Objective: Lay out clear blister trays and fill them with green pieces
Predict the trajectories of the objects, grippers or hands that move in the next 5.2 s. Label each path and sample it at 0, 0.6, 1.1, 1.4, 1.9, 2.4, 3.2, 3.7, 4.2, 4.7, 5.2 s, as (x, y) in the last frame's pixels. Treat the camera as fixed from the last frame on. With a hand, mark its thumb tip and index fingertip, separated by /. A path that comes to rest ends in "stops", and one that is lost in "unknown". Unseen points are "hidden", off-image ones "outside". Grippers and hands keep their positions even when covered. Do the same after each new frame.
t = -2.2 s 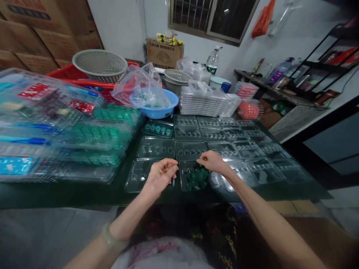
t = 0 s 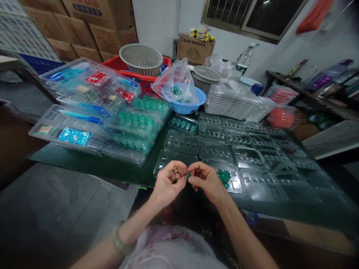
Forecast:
small green piece: (187, 175) (193, 175) (186, 171) (186, 174) (188, 174) (191, 173) (189, 178) (188, 174) (189, 175) (192, 179) (192, 181)
left hand: (185, 177)/(186, 171) (191, 177)/(196, 170) (184, 166)/(188, 166) (186, 168)/(188, 169) (188, 168)/(191, 169) (190, 175)/(191, 173) (190, 177)/(190, 177) (189, 174)/(185, 172) (188, 172)/(189, 177) (192, 178)/(194, 180) (191, 178)/(189, 181)
right hand: (189, 180)/(189, 172) (194, 177)/(198, 175) (194, 173)/(192, 172) (190, 175)/(190, 178) (190, 173)/(190, 175) (192, 171)/(193, 174) (191, 175)/(192, 178) (191, 180)/(188, 171) (193, 176)/(189, 167) (197, 176)/(191, 175) (196, 180)/(199, 186)

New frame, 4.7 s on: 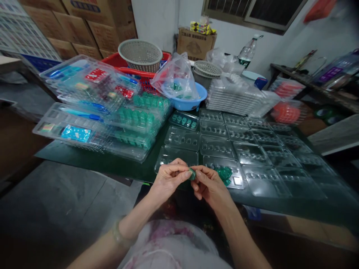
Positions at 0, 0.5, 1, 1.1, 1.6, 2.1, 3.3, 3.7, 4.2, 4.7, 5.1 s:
small green piece: (192, 174) (192, 177) (197, 170) (196, 170) (194, 173) (183, 174) (184, 182) (183, 175) (181, 177) (170, 157) (166, 153)
left hand: (192, 173)/(194, 175) (191, 173)/(189, 177) (195, 172)/(193, 169) (196, 174)/(194, 171) (192, 172)/(191, 174) (183, 164)/(179, 169) (184, 177)/(182, 174) (181, 173)/(180, 170) (179, 174)/(179, 170) (166, 151)/(167, 153) (165, 147)/(164, 148)
right hand: (197, 171)/(191, 171) (196, 176)/(199, 182) (200, 171)/(202, 176) (199, 171)/(201, 175) (195, 169)/(197, 175) (203, 167)/(199, 166) (188, 181)/(191, 183) (187, 179)/(184, 169) (183, 180)/(180, 175) (175, 155)/(172, 150) (168, 152)/(169, 154)

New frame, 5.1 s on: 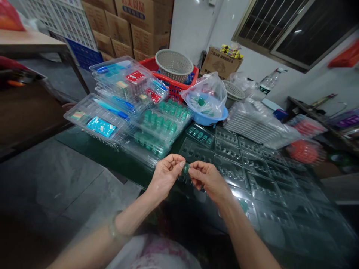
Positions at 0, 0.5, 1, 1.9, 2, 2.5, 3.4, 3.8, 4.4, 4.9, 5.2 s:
small green piece: (186, 169) (187, 171) (191, 172) (190, 175) (191, 174) (184, 175) (186, 149) (184, 150) (186, 149) (185, 150) (186, 147)
left hand: (187, 163)/(185, 162) (188, 164)/(186, 163) (194, 174)/(195, 170) (190, 171)/(190, 168) (190, 171)/(191, 168) (184, 168)/(185, 166) (173, 172)/(174, 171) (172, 173)/(173, 172) (171, 174)/(173, 174) (172, 175)/(173, 173) (181, 178)/(181, 171)
right hand: (189, 169)/(188, 170) (190, 172)/(194, 177) (196, 171)/(198, 177) (194, 177)/(192, 167) (192, 179)/(189, 172) (187, 178)/(182, 172) (186, 151)/(185, 148) (184, 151)/(183, 150) (188, 151)/(184, 147) (186, 151)/(185, 146) (226, 160)/(223, 153)

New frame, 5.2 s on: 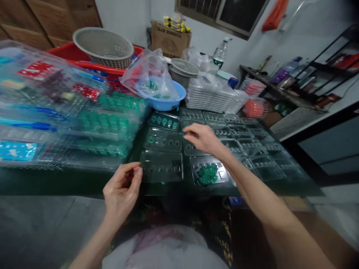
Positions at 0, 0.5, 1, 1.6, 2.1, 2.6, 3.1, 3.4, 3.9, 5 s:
small green piece: hidden hidden (199, 164) (162, 143) (155, 140) stops
small green piece: hidden hidden hidden hidden hidden hidden hidden (204, 159) (178, 152) (164, 137)
left hand: (145, 172)/(143, 165) (201, 176)/(205, 170) (200, 166)/(201, 170) (154, 159)/(154, 157) (148, 167)/(150, 166) (179, 172)/(180, 168) (203, 181)/(204, 175) (200, 168)/(201, 162) (179, 154)/(177, 154) (158, 150)/(160, 151)
right hand: (185, 138)/(182, 133) (215, 172)/(210, 167) (201, 169)/(200, 163) (165, 146)/(164, 144) (156, 140)/(158, 142) (194, 149)/(192, 149) (211, 170)/(205, 169) (208, 160)/(205, 158) (180, 156)/(177, 148) (165, 140)/(165, 138)

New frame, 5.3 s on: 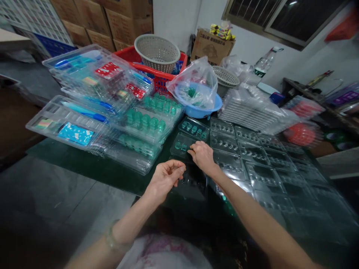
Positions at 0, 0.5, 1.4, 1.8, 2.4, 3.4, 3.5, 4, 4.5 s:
small green piece: hidden hidden (213, 171) (204, 168) (196, 168) (198, 151) stops
left hand: (186, 166)/(186, 168) (218, 187)/(219, 184) (216, 177)/(217, 171) (206, 170)/(203, 169) (198, 162)/(195, 168) (211, 182)/(210, 177) (219, 188)/(219, 184) (230, 205)/(235, 201) (234, 201)/(240, 199)
right hand: (189, 150)/(190, 151) (233, 170)/(229, 165) (218, 174)/(212, 173) (210, 172)/(204, 167) (199, 173)/(197, 169) (223, 163)/(222, 157) (235, 178)/(232, 175) (248, 198)/(241, 191) (252, 199)/(246, 195)

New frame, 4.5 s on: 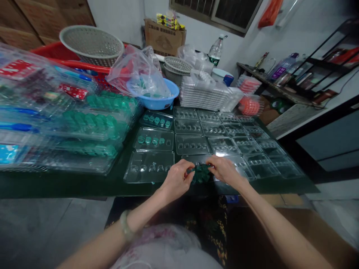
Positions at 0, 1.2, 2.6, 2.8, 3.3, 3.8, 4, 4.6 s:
small green piece: hidden (181, 165) (167, 143) stops
small green piece: hidden hidden hidden hidden hidden (209, 168) (205, 165) (157, 166)
left hand: (192, 172)/(197, 170) (181, 165)/(185, 164) (149, 162)/(152, 159) (156, 162)/(158, 160) (179, 172)/(181, 167) (185, 173)/(186, 168) (192, 171)/(193, 166) (155, 166)/(157, 165)
right hand: (212, 168)/(207, 166) (185, 167)/(181, 166) (168, 142)/(167, 143) (167, 143)/(168, 144) (210, 159)/(206, 159) (210, 168)/(211, 168) (206, 166)/(204, 165) (162, 169)/(160, 167)

